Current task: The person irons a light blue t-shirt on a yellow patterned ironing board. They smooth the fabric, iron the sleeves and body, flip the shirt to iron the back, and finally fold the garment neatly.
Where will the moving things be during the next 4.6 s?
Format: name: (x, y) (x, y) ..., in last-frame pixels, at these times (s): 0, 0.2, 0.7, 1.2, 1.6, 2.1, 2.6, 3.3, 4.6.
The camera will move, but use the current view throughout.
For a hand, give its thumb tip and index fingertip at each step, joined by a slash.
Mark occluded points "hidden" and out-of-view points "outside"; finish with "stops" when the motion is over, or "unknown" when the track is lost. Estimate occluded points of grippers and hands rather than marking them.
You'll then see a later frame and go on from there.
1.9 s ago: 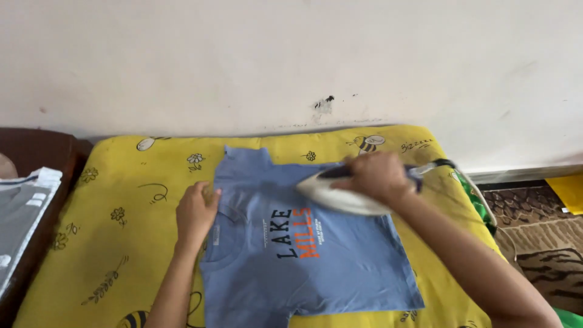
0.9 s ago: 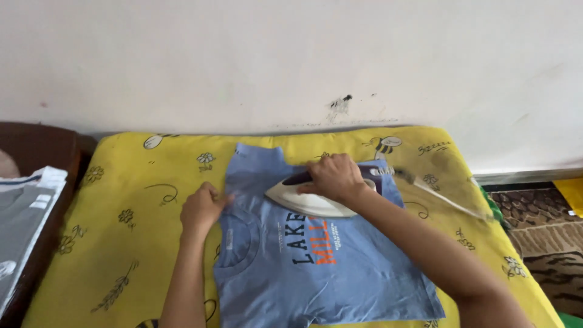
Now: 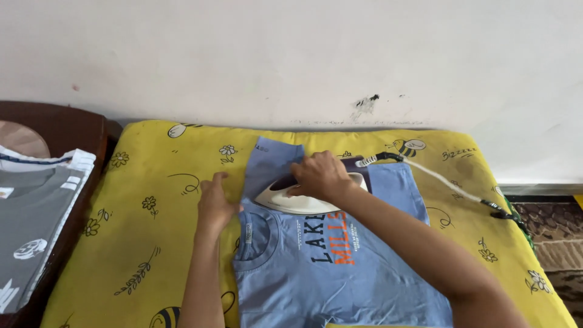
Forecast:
white and purple iron: (308, 193) (276, 187) (297, 188) (333, 195) (293, 177) (279, 182) (401, 253) (420, 256) (474, 213)
left hand: (242, 208)/(225, 176) (223, 194)/(204, 165) (247, 205)/(238, 209) (252, 170)/(240, 176) (244, 187)/(233, 195) (240, 203)/(225, 200) (325, 188)/(324, 171) (329, 187)/(321, 159) (377, 159)/(370, 162)
right hand: (288, 199)/(302, 178) (250, 191)/(265, 175) (271, 182)/(290, 169) (304, 193)/(325, 177) (267, 172)/(283, 159) (254, 182)/(271, 164) (378, 243)/(393, 226) (394, 225)/(418, 224) (397, 162)/(404, 162)

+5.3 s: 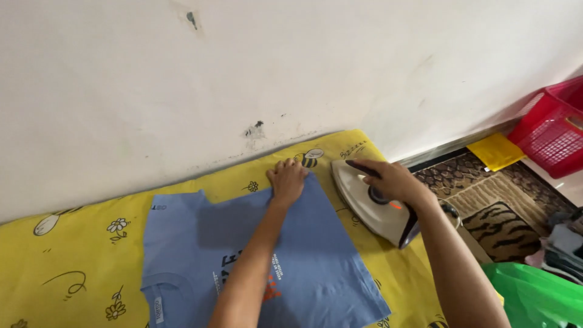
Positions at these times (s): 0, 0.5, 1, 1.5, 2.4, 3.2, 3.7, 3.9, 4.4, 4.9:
white and purple iron: (378, 200) (322, 201) (327, 228) (299, 243) outside (256, 313) (306, 304) (251, 287) (288, 324) (178, 275)
light blue t-shirt: (255, 273) (255, 273) (259, 280) (256, 277) (250, 279) (251, 267) (245, 282) (248, 279) (245, 282) (247, 288)
left hand: (305, 170)/(298, 172) (283, 177)/(278, 181) (278, 178)/(271, 175) (250, 327)/(238, 322) outside outside outside outside outside outside
right hand: (359, 179)/(350, 162) (315, 179)/(305, 166) (313, 199)/(302, 188) (276, 253)/(298, 224) outside/(285, 322) outside/(245, 301) (269, 308)/(286, 280) (213, 285)/(224, 265) (244, 321)/(258, 296) (133, 272)/(144, 254)

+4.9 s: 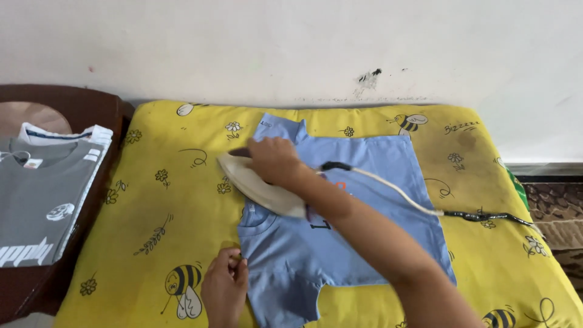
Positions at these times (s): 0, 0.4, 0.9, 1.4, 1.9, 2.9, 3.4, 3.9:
white and purple iron: (271, 182) (283, 214) (310, 252) (365, 266) (329, 235) (386, 188) (409, 242) (408, 240)
left hand: (243, 263)/(239, 256) (243, 262)/(237, 257) (246, 283)/(226, 265) (280, 199)/(277, 178) (268, 196)/(261, 176) (323, 296)/(319, 283) (307, 290)/(308, 288) (304, 296)/(315, 289)
right hand: (248, 163)/(257, 153) (257, 203)/(270, 188) (287, 257)/(299, 235) (342, 241)/(335, 219) (311, 210)/(297, 190) (379, 186)/(388, 167) (394, 256)/(396, 228) (454, 294)/(450, 287)

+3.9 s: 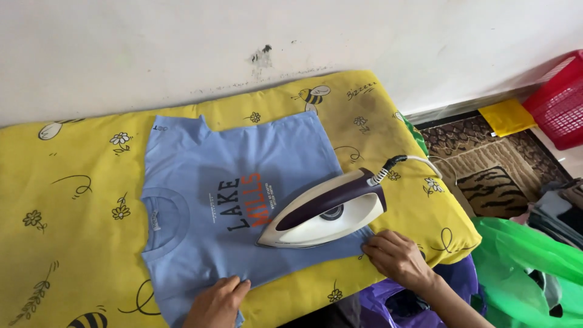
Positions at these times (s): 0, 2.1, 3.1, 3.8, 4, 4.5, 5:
white and purple iron: (323, 214) (403, 169) (399, 170) (399, 170) (399, 170) (391, 155) (383, 118)
light blue t-shirt: (246, 202) (252, 200) (218, 42) (267, 191) (267, 193) (269, 198) (272, 200)
left hand: (238, 298)/(250, 286) (173, 238)/(165, 232) (97, 74)/(74, 49) (196, 295)/(204, 290) unknown
right hand: (368, 253)/(365, 247) (370, 144)/(395, 142) (397, 27)/(384, 19) (385, 228)/(371, 218) (393, 227)/(380, 222) (380, 121)/(400, 126) (292, 132)/(293, 128)

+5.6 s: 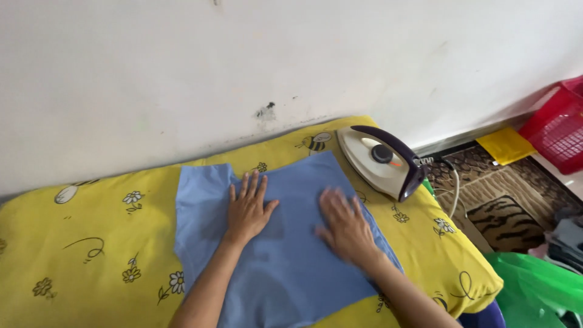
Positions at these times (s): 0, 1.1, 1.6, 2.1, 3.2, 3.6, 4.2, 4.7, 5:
white and purple iron: (382, 162) (340, 93) (275, 244) (275, 244) (285, 247) (201, 227) (216, 236) (264, 243) (196, 217)
light blue t-shirt: (278, 239) (276, 249) (274, 254) (272, 252) (272, 255) (267, 254) (268, 256) (263, 257) (261, 260)
left hand: (278, 201)/(265, 176) (177, 249)/(165, 273) (177, 256)/(175, 263) (178, 255)/(175, 265) (182, 255)/(181, 260) (168, 256)/(173, 258) (170, 257)/(172, 262) (174, 253)/(170, 268) (169, 258)/(171, 263)
right hand: (318, 227)/(324, 197) (344, 89)/(361, 82) (345, 188)/(333, 167) (448, 211)/(436, 200) (251, 244)/(241, 227) (165, 219)/(152, 209) (174, 227)/(166, 215) (223, 232)/(214, 216) (152, 211)/(143, 199)

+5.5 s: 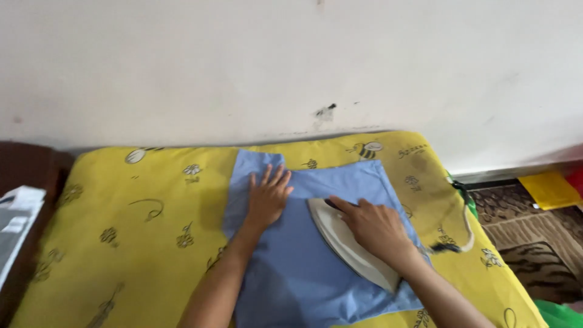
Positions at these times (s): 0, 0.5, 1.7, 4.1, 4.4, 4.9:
white and purple iron: (357, 241) (356, 224) (355, 169) (385, 170) stops
left hand: (292, 187)/(290, 173) (289, 184)/(283, 169) (334, 180)/(321, 165) unknown
right hand: (341, 215)/(327, 198) (345, 196)/(336, 180) (348, 148)/(345, 136) (434, 264)/(439, 259) (339, 257)/(348, 226) (398, 174)/(412, 149)

